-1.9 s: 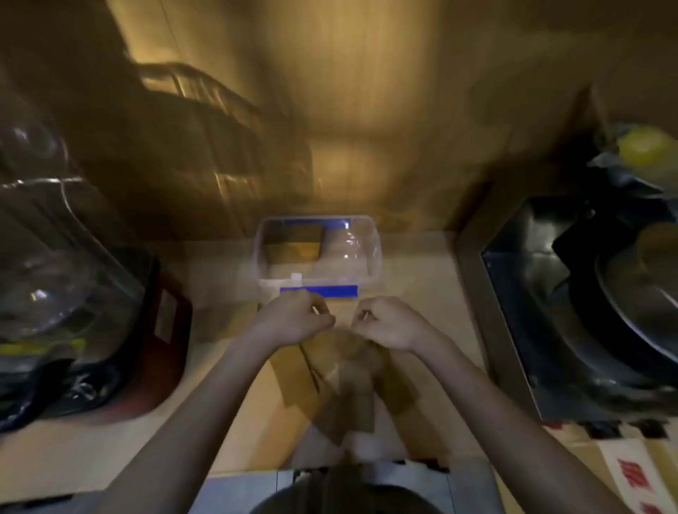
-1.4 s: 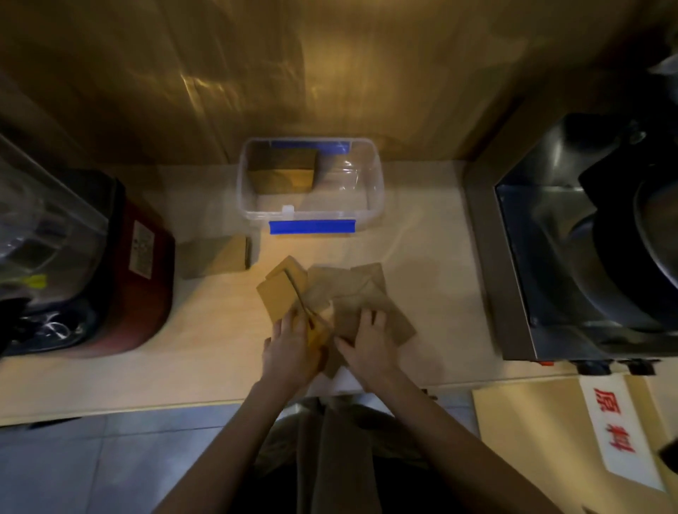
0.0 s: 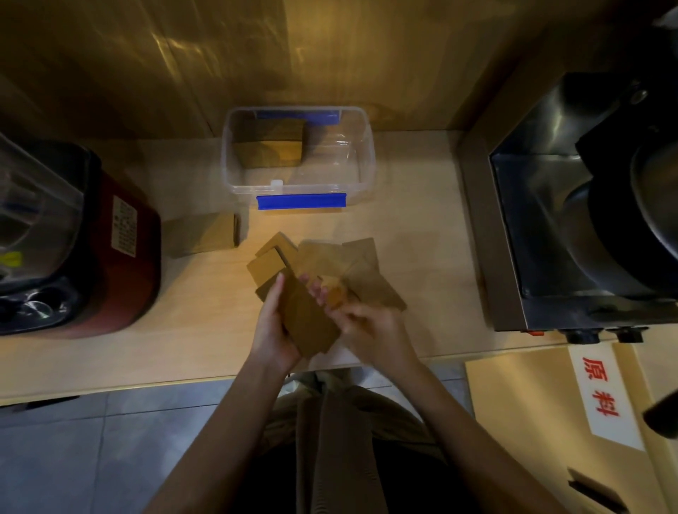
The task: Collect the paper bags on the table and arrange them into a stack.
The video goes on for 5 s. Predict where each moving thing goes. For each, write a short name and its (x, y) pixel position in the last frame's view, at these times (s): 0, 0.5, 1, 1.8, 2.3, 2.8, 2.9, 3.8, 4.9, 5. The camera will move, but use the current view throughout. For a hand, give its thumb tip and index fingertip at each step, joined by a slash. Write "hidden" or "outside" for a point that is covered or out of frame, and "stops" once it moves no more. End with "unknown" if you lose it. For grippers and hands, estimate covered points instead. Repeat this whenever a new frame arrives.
gathered stack of brown paper bags: (304, 315) (291, 322) (279, 323) (222, 334) (210, 344) (235, 332) (240, 330) (268, 324) (285, 322) (278, 333)
flat brown paper bag: (378, 290) (368, 289) (305, 278) hidden hidden hidden hidden hidden hidden hidden
flat brown paper bag: (269, 270) (269, 270) (269, 270) (269, 270) (267, 278) (294, 257) (309, 254) hidden hidden hidden
left hand: (287, 272)/(312, 275) (272, 284)/(302, 279) (264, 282)/(294, 278) (198, 301)/(227, 293) (186, 313)/(214, 303) (217, 298)/(240, 293) (225, 294)/(247, 291) (255, 289)/(279, 286) (274, 294)/(301, 294) (268, 299)/(289, 301)
right hand: (333, 313)/(331, 315) (371, 321)/(381, 287) (314, 310)/(333, 271) (268, 302)/(269, 309) (262, 315)/(279, 276) (297, 288)/(314, 249) (314, 283)/(331, 247) (337, 282)/(344, 257) (289, 355)/(297, 325) (293, 347)/(295, 335)

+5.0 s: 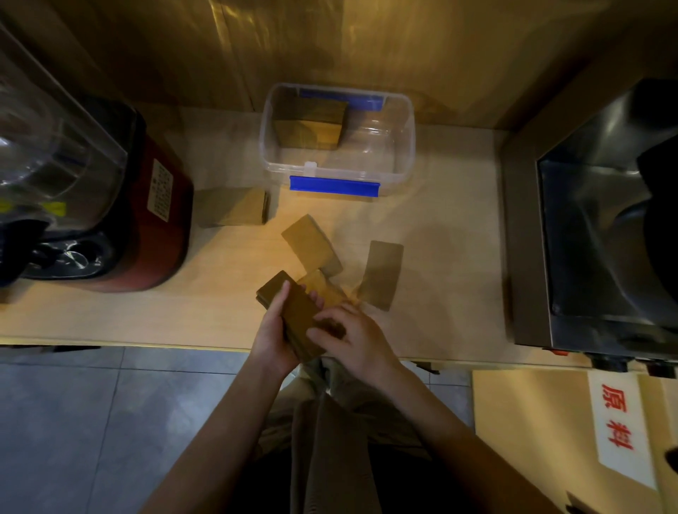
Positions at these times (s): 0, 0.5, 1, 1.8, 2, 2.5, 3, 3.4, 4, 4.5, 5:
gathered stack of brown paper bags: (297, 315) (271, 321) (278, 312) (304, 302) (303, 303) (302, 301) (289, 294) (271, 301) (262, 306) (278, 301) (303, 290)
flat brown paper bag: (325, 291) (317, 299) (328, 276) hidden hidden hidden hidden hidden hidden hidden hidden
flat brown paper bag: (381, 274) (381, 274) (381, 274) (381, 274) (382, 269) (383, 267) (358, 251) (309, 244) (309, 244) (303, 261) hidden
flat brown paper bag: (311, 245) (311, 245) (311, 245) (311, 245) (311, 245) (311, 245) (311, 245) (300, 241) (301, 241) (289, 253) hidden
left hand: (292, 280)/(311, 285) (258, 289)/(284, 291) (260, 277)/(296, 279) (305, 279)/(330, 280) (304, 279)/(324, 283) (299, 275)/(321, 279) (282, 267)/(303, 265) (260, 274)/(285, 268) (250, 280)/(274, 273) (258, 274)/(292, 271) (308, 280)/(328, 275)
right hand: (310, 330)/(313, 319) (320, 328)/(326, 288) (330, 289)/(319, 283) (343, 293)/(343, 289) (362, 284)/(393, 264) (370, 286)/(389, 271) (344, 266)/(369, 245) (304, 267)/(322, 238) (304, 269)/(320, 241) (294, 290)/(313, 254) (296, 321)/(312, 292)

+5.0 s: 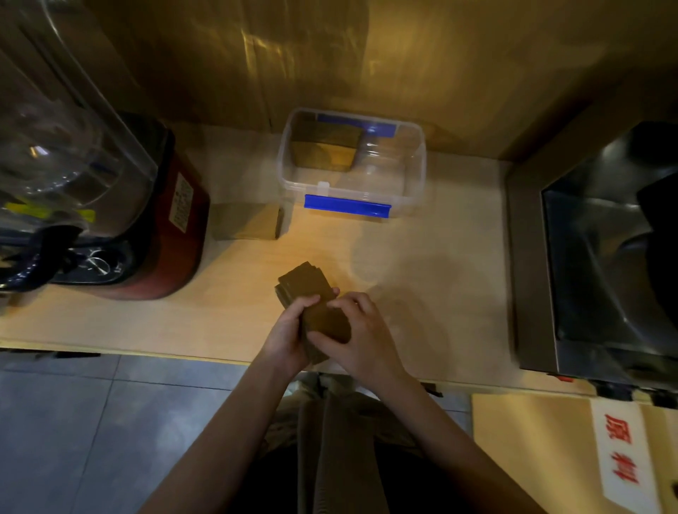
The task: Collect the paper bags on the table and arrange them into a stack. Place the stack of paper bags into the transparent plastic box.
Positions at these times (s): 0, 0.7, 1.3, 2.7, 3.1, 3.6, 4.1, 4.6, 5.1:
gathered stack of brown paper bags: (315, 305) (347, 301) (346, 292) (287, 245) (251, 219) (250, 222) (257, 232) (316, 267) (341, 285)
small stack of brown paper bags: (246, 221) (246, 221) (246, 221) (246, 221) (244, 213) (242, 202) hidden hidden hidden
left hand: (320, 296)/(340, 292) (335, 300)/(331, 275) (323, 301)/(314, 271) (254, 246)/(246, 241) (219, 224)/(207, 220) (228, 224)/(208, 223) (239, 237)/(213, 231) (297, 283)/(286, 257) (322, 300)/(308, 255)
right hand: (308, 335)/(323, 307) (365, 323)/(367, 302) (364, 303)/(369, 282) (310, 244)/(311, 242) (275, 211)/(276, 211) (274, 213)/(277, 217) (276, 225)/(277, 222) (334, 284)/(335, 255) (351, 302)/(368, 267)

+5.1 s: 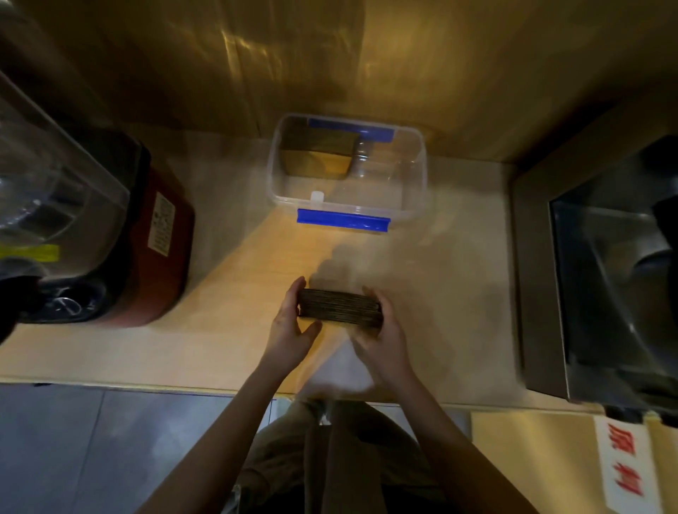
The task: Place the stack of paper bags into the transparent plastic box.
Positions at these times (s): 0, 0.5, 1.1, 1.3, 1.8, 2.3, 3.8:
gathered stack of brown paper bags: (339, 307) (333, 303) (330, 304) (332, 297) (330, 212) (322, 169) (322, 164)
left hand: (319, 324)/(303, 276) (309, 318)/(292, 274) (306, 318)/(299, 286) (305, 314)/(301, 285) (296, 224)/(298, 195) (295, 177)/(291, 147) (302, 180)/(285, 142)
right hand: (350, 326)/(367, 287) (348, 322)/(371, 282) (353, 320)/(358, 288) (354, 313)/(356, 285) (355, 228)/(355, 202) (341, 183)/(344, 160) (368, 153)/(359, 155)

